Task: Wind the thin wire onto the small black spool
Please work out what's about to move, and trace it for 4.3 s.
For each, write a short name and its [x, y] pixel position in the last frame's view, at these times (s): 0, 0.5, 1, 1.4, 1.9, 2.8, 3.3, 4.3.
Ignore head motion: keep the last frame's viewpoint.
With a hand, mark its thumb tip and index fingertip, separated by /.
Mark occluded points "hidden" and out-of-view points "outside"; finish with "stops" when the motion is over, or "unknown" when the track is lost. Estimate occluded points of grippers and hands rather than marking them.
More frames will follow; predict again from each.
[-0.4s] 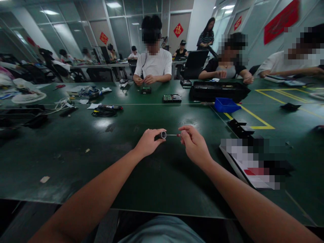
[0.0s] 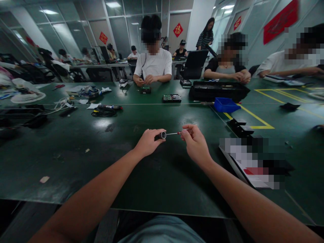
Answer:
right hand: [183, 130]/[181, 128] [184, 129]/[180, 133] [190, 124]/[185, 129] [190, 125]/[186, 130] [185, 128]/[182, 130] stops

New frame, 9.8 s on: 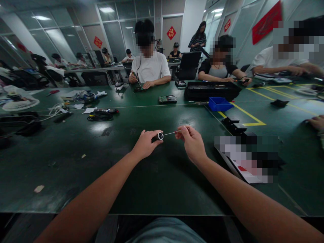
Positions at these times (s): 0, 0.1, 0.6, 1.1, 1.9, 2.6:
black cylindrical spool with silver rim: [158, 136] [158, 136] [158, 138] [159, 140] [151, 131] [163, 142]
left hand: [162, 140]/[163, 132] [162, 140]/[163, 131] [161, 142]/[163, 134] [162, 144]/[164, 135] [158, 130]/[157, 131] [168, 145]/[167, 145]

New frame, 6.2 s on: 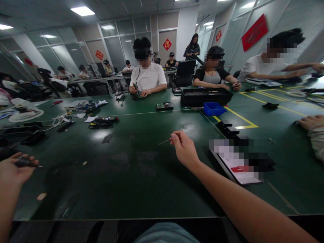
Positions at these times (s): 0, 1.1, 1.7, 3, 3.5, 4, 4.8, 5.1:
black cylindrical spool with silver rim: [23, 162] [139, 133] [151, 142] [153, 142] stops
left hand: [26, 161]/[22, 156] [140, 132]/[140, 123] [155, 145]/[157, 138] [156, 146]/[158, 138] stops

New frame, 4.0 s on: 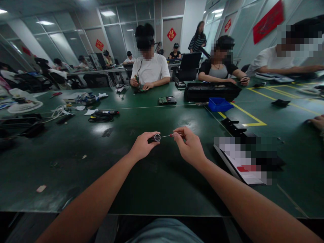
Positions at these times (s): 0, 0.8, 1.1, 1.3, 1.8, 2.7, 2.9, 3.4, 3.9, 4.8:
black cylindrical spool with silver rim: [155, 138] [155, 138] [156, 139] [155, 139] [156, 139] [157, 138] [156, 139] [152, 134] [163, 153] [130, 136]
left hand: [158, 142]/[161, 134] [159, 142]/[161, 133] [159, 142]/[161, 134] [159, 143]/[161, 134] [159, 143]/[162, 136] [160, 142]/[163, 134] [160, 143]/[162, 135] [156, 137]/[157, 130] [169, 154]/[171, 150] [135, 128]/[135, 129]
right hand: [174, 133]/[172, 134] [176, 130]/[173, 134] [176, 130]/[173, 135] [173, 131]/[172, 138] [175, 132]/[171, 135] [181, 126]/[179, 131] [181, 127]/[179, 132] [185, 126]/[182, 128] [185, 126]/[181, 129] [183, 126]/[179, 128]

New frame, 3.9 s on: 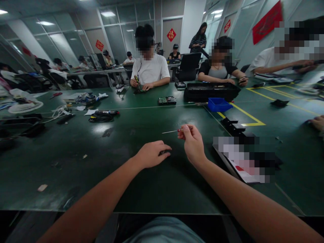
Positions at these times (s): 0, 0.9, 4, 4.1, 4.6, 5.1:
black cylindrical spool with silver rim: [163, 153] [130, 136] hidden [33, 152] [82, 128] [151, 129]
thin metal rod tool with red handle: [175, 131] [175, 132] [172, 135] [172, 135] [170, 136] [167, 147]
left hand: [169, 154]/[171, 150] [135, 128]/[135, 129] unknown
right hand: [184, 125]/[181, 128] [182, 125]/[179, 128] [178, 128]/[175, 132] [178, 128]/[175, 131] [175, 129]/[173, 132] [169, 133]/[170, 141]

